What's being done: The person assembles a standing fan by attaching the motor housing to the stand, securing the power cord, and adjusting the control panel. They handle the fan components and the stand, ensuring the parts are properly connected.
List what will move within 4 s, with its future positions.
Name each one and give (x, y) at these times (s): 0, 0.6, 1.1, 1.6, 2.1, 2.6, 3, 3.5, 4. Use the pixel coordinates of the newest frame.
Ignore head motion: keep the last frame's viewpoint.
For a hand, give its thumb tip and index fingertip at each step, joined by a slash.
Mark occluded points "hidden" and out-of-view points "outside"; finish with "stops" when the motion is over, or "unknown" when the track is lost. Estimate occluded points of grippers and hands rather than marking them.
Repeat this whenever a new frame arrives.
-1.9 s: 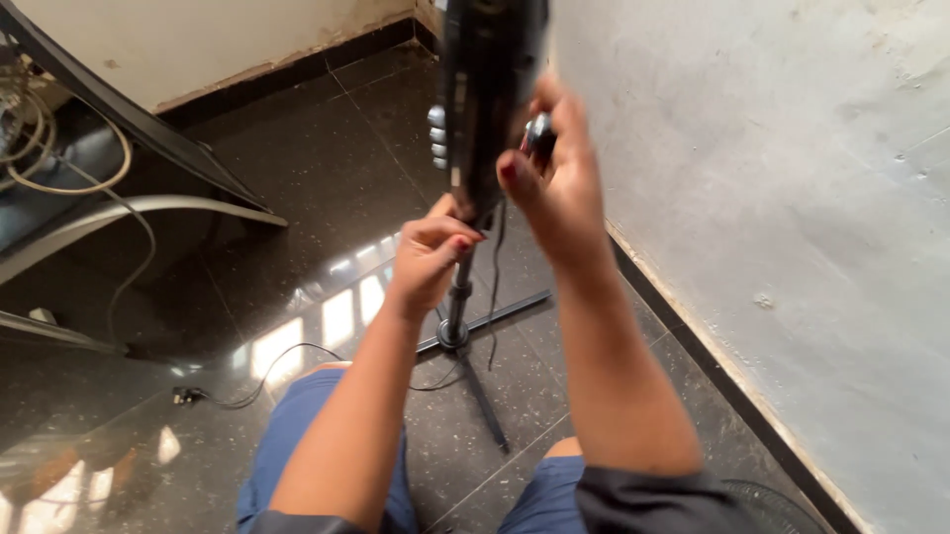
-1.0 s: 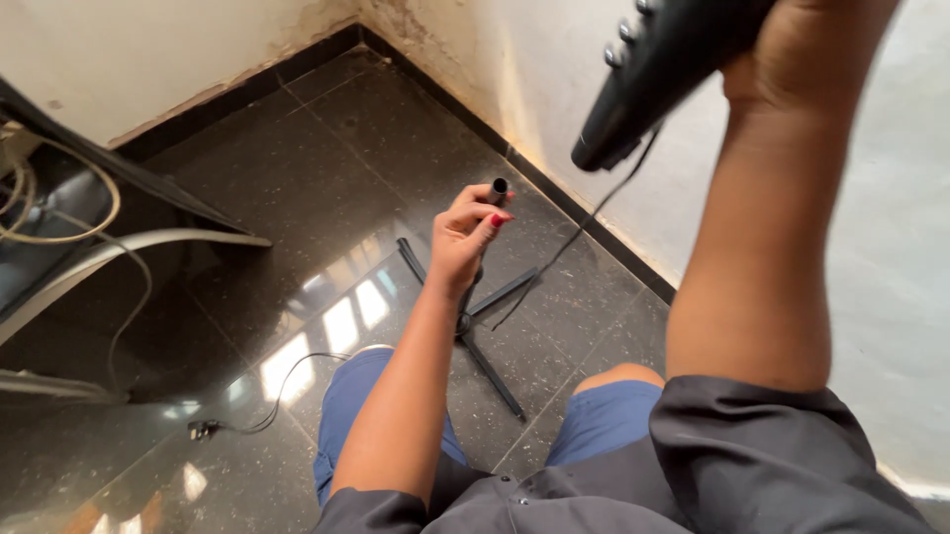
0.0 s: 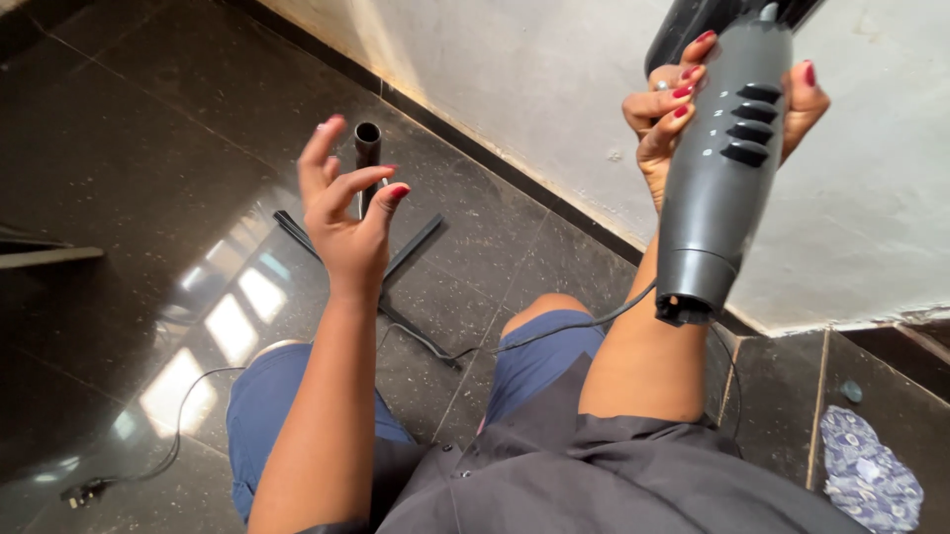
black fan motor housing with grey control column and cord: (735, 126) (733, 126) (719, 120) (690, 132) (662, 144) (673, 147) (666, 141) (669, 131) (664, 124)
left hand: (404, 183)/(389, 174) (537, 305)/(553, 279) (552, 311)/(563, 291) (596, 330)/(593, 324) (570, 321)/(567, 307) (562, 296)/(571, 275) (585, 289)/(604, 267) (583, 296)/(583, 268) (545, 313)/(562, 277)
right hand: (817, 77)/(712, 73) (817, 85)/(711, 83) (800, 82)/(691, 87) (765, 90)/(668, 95) (734, 111)/(649, 104) (725, 141)/(662, 117) (721, 122)/(652, 110) (731, 112)/(654, 102) (731, 103)/(644, 98)

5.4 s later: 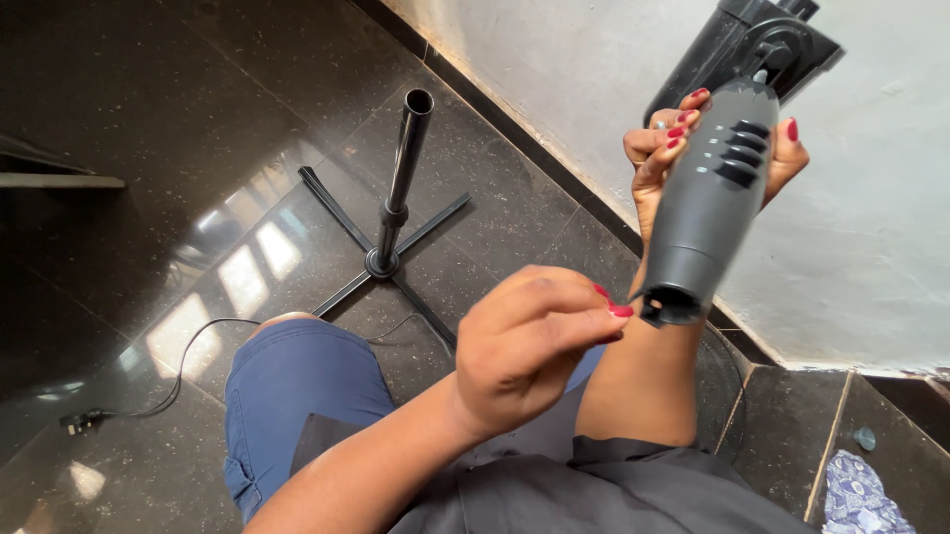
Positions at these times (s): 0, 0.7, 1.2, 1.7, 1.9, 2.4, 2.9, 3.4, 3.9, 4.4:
black fan motor housing with grey control column and cord: (730, 148) (746, 98) (775, 125) (736, 109) (736, 110) (756, 83) (754, 105) (754, 105) (763, 136) (620, 200)
small silver screw: hidden hidden (563, 220) (582, 202) (552, 206) hidden hidden hidden hidden (562, 263)
left hand: (601, 331)/(612, 317) (558, 231)/(567, 215) (561, 221)/(579, 227) (571, 203)/(592, 204) (547, 208)/(558, 205) (590, 306)/(603, 302) (607, 315)/(616, 310) (596, 319)/(606, 312) (522, 275)/(531, 269) (559, 264)/(562, 261)
right hand: (797, 121)/(700, 114) (694, 105)/(732, 80) (882, 105)/(887, 36) (829, 14)/(832, 31) (837, 39)/(843, 42) outside/(911, 18) (884, 26)/(888, 40) (865, 43)/(865, 43) (857, 98)/(774, 82) (638, 204)/(624, 160)

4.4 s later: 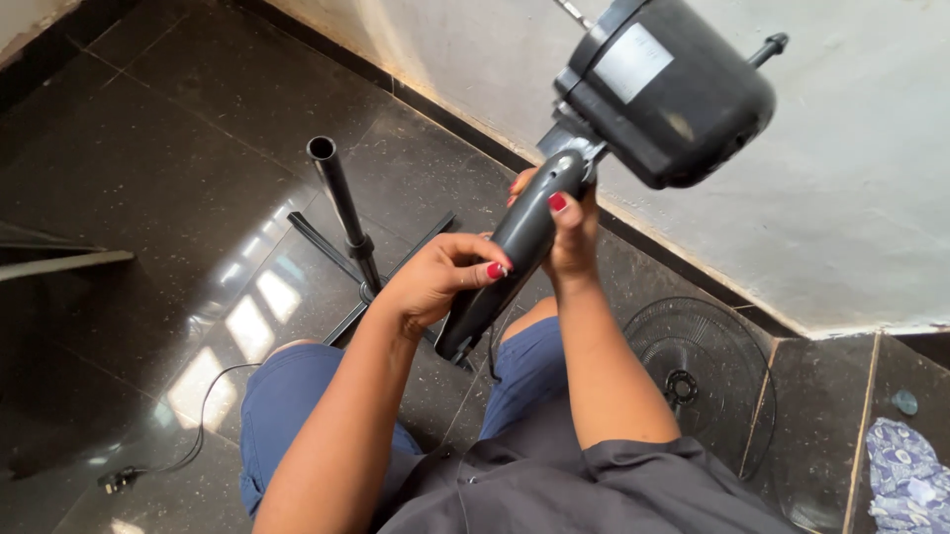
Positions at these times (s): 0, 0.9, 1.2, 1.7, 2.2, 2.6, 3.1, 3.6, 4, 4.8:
black fan motor housing with grey control column and cord: (546, 200) (533, 231) (533, 225) (526, 223) (533, 217) (549, 219) (561, 217) (564, 215) (556, 218) (560, 210)
small silver screw: (505, 268) (512, 238) (509, 237) (503, 247) (515, 240) (474, 249) hidden hidden hidden hidden
left hand: (502, 270)/(505, 267) (504, 236)/(520, 236) (502, 235)/(519, 238) (499, 246)/(510, 245) (506, 242)/(517, 240) (465, 254)/(474, 245) (499, 310)/(499, 297) (497, 302)/(493, 289) (499, 296)/(505, 281) (486, 286)/(485, 273)
right hand: (556, 201)/(547, 161) (548, 197)/(547, 197) (546, 191)/(547, 192) (543, 192)/(543, 190) (553, 189)/(546, 180) (574, 186)/(540, 193) (599, 193)/(556, 199) (601, 196)/(565, 197) (593, 200)/(551, 204) (599, 197)/(559, 193)

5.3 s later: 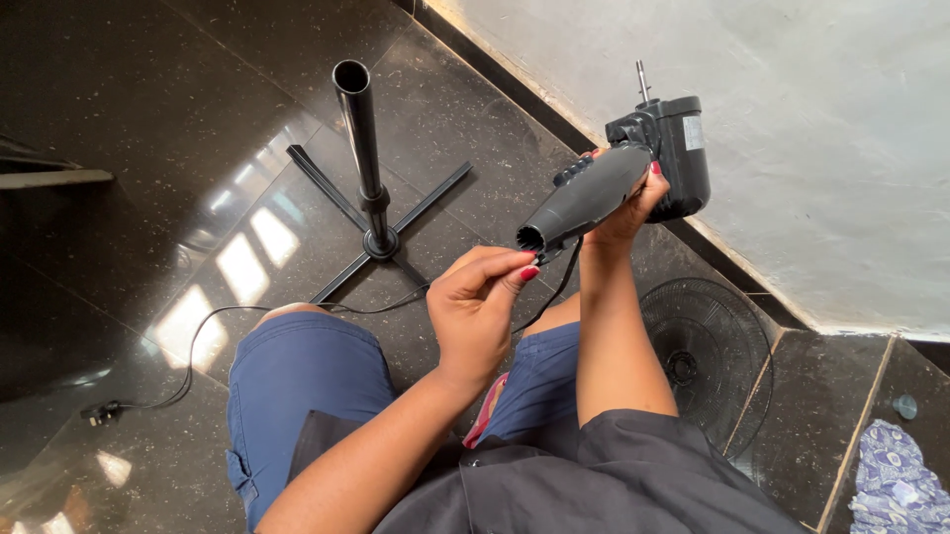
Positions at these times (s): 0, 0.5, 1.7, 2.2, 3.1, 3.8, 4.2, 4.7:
black fan motor housing with grey control column and cord: (612, 178) (613, 178) (741, 145) (804, 137) (783, 139) (775, 149) (786, 162) (711, 155)
small silver screw: hidden (531, 266) (615, 299) (654, 322) hidden hidden hidden hidden
left hand: (528, 269)/(529, 255) (524, 271)/(525, 259) (609, 311)/(596, 293) (609, 318)/(614, 278) (576, 285)/(597, 270) (559, 283)/(579, 276) (551, 288)/(570, 287) (505, 242)/(522, 262)
right hand: (660, 169)/(616, 157) (663, 167)/(614, 155) (797, 135)/(761, 78) (858, 130)/(834, 53) (863, 137)/(834, 59) (852, 155)/(818, 71) (868, 178)/(833, 79) (766, 154)/(740, 104)

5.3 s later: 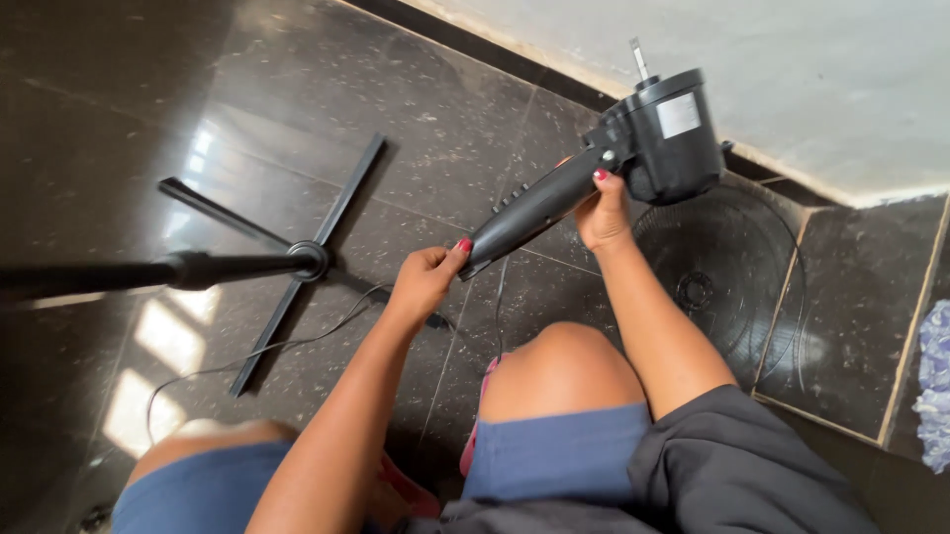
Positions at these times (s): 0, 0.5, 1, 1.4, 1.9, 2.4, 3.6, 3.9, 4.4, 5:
black fan motor housing with grey control column and cord: (576, 178) (551, 207) (553, 206) (553, 208) (554, 202) (568, 203) (573, 210) (577, 206) (596, 184) (592, 167)
small silver screw: hidden hidden hidden hidden hidden hidden hidden (482, 281) (525, 264) (526, 256)
left hand: (463, 251)/(462, 274) (462, 250)/(456, 264) (474, 248)/(467, 258) (478, 247)/(471, 258) (484, 248)/(473, 255) (507, 267)/(489, 271) (481, 267)/(484, 264) (481, 273)/(481, 268) (523, 267)/(524, 257) (522, 256)/(509, 245)
right hand: (599, 174)/(572, 163) (568, 205)/(561, 193) (568, 204)/(565, 190) (569, 203)/(566, 194) (572, 196)/(567, 199) (550, 228)/(551, 233) (547, 234)/(569, 241) (547, 210)/(564, 219) (601, 182)/(577, 188) (602, 167)/(571, 168)

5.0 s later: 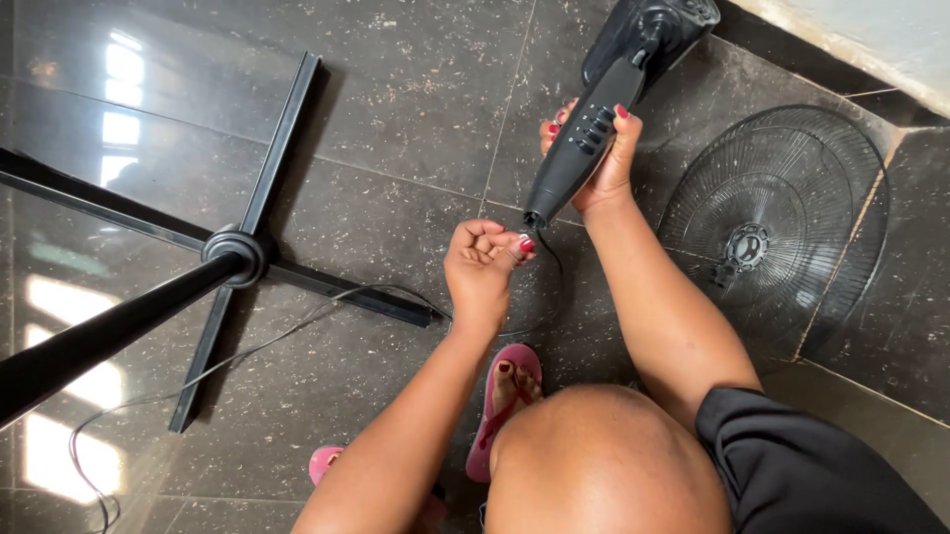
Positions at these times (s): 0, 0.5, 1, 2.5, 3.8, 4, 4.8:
black fan motor housing with grey control column and cord: (606, 107) (581, 102) hidden hidden hidden hidden hidden
small silver screw: (524, 239) (504, 261) (455, 449) hidden hidden hidden hidden
left hand: (519, 240)/(500, 227) (501, 259)/(483, 243) (453, 453)/(395, 370) unknown
right hand: (620, 107)/(575, 110) (589, 120)/(546, 113) unknown

